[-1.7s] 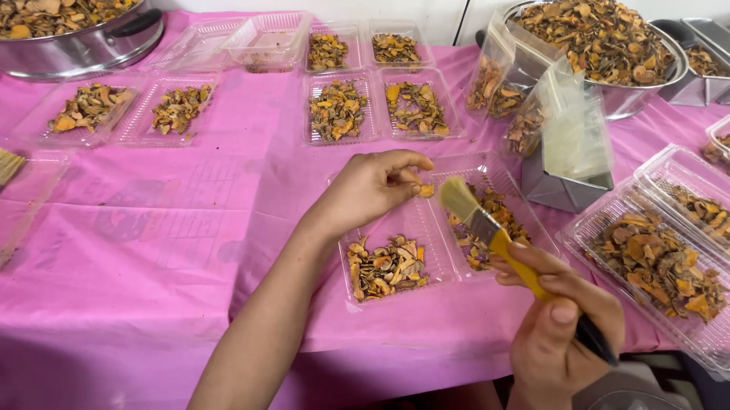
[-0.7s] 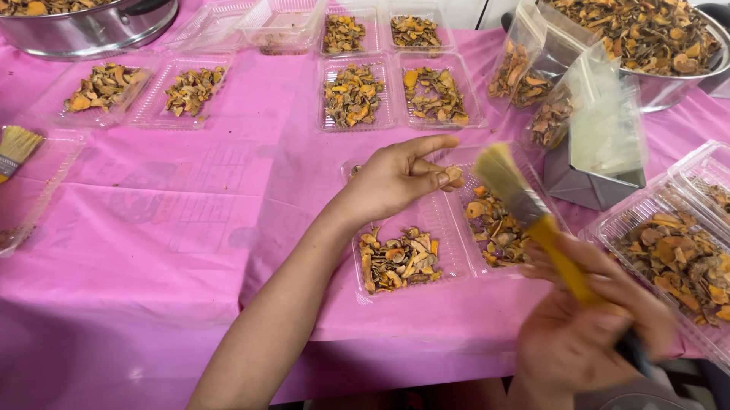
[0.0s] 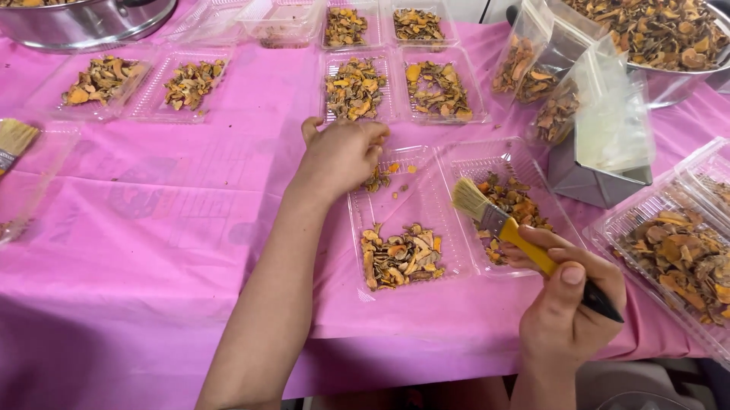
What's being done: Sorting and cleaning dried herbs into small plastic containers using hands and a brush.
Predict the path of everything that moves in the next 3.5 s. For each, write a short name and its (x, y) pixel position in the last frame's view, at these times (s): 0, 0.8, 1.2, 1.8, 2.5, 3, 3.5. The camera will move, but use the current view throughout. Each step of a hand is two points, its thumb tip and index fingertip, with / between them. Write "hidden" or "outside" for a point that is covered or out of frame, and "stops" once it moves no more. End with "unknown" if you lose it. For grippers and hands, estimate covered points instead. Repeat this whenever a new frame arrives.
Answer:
yellow-handled paintbrush: (516, 235) (523, 239) (520, 243) (517, 241) (482, 263) (523, 242) (493, 239)
dried orange herb slice: hidden hidden hidden hidden (424, 195) (452, 180) (453, 146)
left hand: (375, 148)/(388, 143) (381, 170)/(372, 145) (407, 234)/(415, 223) (413, 216)/(413, 216) (427, 179)/(435, 190) (452, 170)/(462, 157) (440, 147)/(457, 125)
right hand: (573, 266)/(559, 254) (566, 276)/(562, 259) (564, 279)/(556, 262) (562, 277)/(553, 260) (529, 296)/(511, 279) (594, 305)/(581, 279) (550, 274)/(541, 257)

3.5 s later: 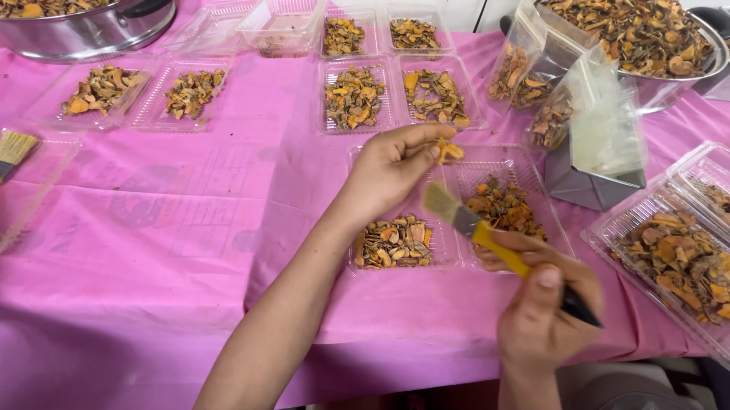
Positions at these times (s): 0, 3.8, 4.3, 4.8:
yellow-handled paintbrush: (490, 240) hidden hidden (591, 344)
left hand: (437, 152)/(453, 130) (422, 238)/(409, 222) (425, 236)/(419, 222) (409, 239)/(412, 232)

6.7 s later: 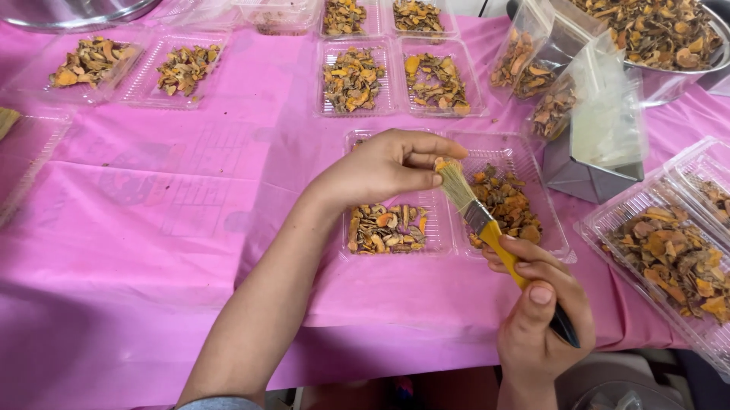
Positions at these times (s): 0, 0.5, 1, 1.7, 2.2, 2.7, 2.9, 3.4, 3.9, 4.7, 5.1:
yellow-handled paintbrush: (495, 238) (473, 229) (497, 245) (484, 244) (457, 254) (476, 241) (495, 250) (511, 257) (521, 243) (503, 230) (496, 241)
dried orange herb slice: hidden hidden hidden (406, 195) (412, 197) (401, 151) (396, 131) hidden hidden hidden hidden
dried yellow-orange herb slice: hidden hidden hidden hidden hidden hidden hidden (406, 221) (415, 189) (427, 163) (391, 131)
left hand: (440, 182)/(466, 157) (429, 165)/(458, 119) (396, 159)/(398, 118) (394, 201)/(410, 194) (399, 200)/(426, 172) (410, 193)/(445, 162) (397, 137)/(406, 118) (412, 220)/(385, 204) (410, 188)/(407, 195) (430, 156)/(433, 156) (377, 126)/(389, 128)
right hand: (542, 287)/(522, 268) (499, 282)/(479, 259) (540, 288)/(519, 271) (530, 303)/(511, 271) (492, 281)/(472, 269) (525, 281)/(503, 266) (556, 278)/(531, 274) (574, 287)/(543, 281) (595, 292)/(562, 278) (557, 308)/(538, 270) (557, 286)/(529, 269)

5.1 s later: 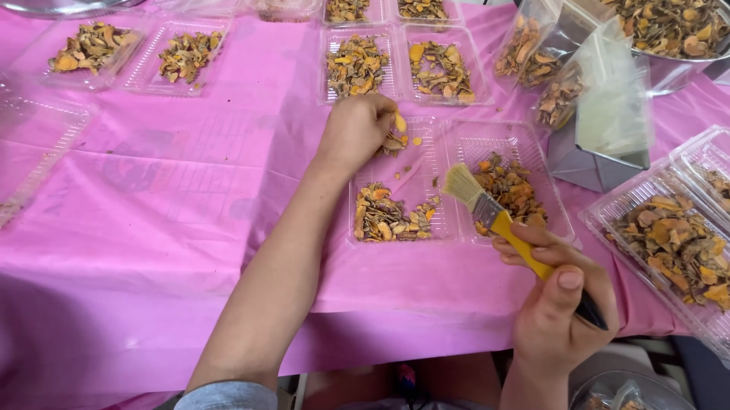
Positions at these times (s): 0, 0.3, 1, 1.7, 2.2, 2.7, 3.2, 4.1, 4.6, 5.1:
yellow-handled paintbrush: (508, 230) (521, 236) (489, 246) (531, 235) (483, 229) (525, 239) (531, 242) (518, 238) (536, 246) (519, 237)
small dried herb slice: hidden hidden (439, 176) (436, 176) (452, 154) hidden hidden hidden hidden hidden
left hand: (385, 117)/(397, 118) (392, 192)/(377, 184) (441, 172)/(449, 165) (431, 189)/(444, 176) (444, 162)/(464, 144) (414, 146)/(403, 152) (394, 191)/(383, 191) (400, 125)/(413, 120) (398, 191)/(402, 196) (447, 177)/(463, 166)
right hand: (570, 273)/(539, 257) (585, 277)/(552, 262) (547, 275)/(518, 264) (599, 299)/(568, 274) (514, 264)/(497, 248) (585, 275)/(551, 263) (592, 277)/(558, 267) (575, 276)/(544, 264) (601, 289)/(567, 277) (573, 309)/(546, 274)

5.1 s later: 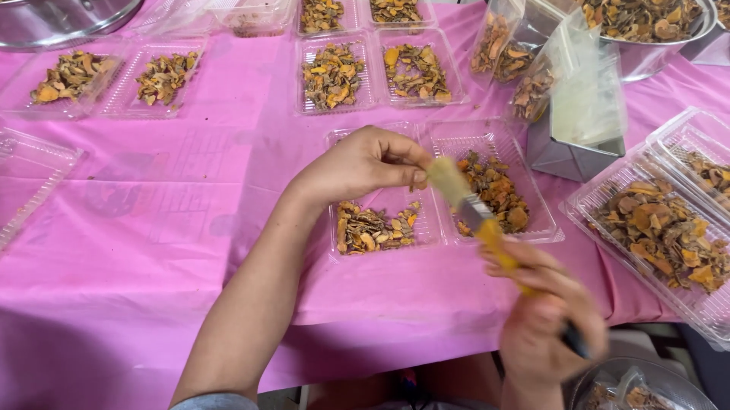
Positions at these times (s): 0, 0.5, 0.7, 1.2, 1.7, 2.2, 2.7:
yellow-handled paintbrush: (492, 236) (494, 247) (504, 247) (486, 230) (469, 240) (503, 225) (468, 236)
dried orange herb slice: hidden hidden hidden hidden (424, 161) (430, 161) (417, 133)
left hand: (423, 180)/(438, 168) (361, 154)/(352, 162) (368, 222)/(343, 210) (407, 181)/(375, 191) (422, 156)/(434, 145) (434, 156)/(441, 154) (415, 132)/(429, 128)
right hand: (545, 305)/(521, 271) (553, 287)/(522, 273) (563, 286)/(532, 277) (529, 285)/(512, 256) (514, 275)/(491, 263) (554, 298)/(534, 264) (505, 275)/(486, 261)

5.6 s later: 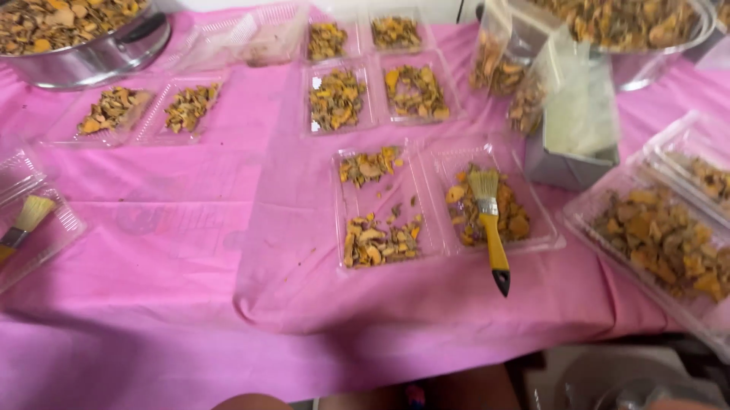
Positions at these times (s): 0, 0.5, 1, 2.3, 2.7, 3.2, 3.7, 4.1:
yellow-handled paintbrush: (492, 229) (492, 229) (492, 229) (510, 252) (463, 243) (441, 230) (445, 242) (439, 187)
long dried orange herb slice: hidden hidden hidden (389, 205) (387, 188) (381, 179) (368, 149) hidden

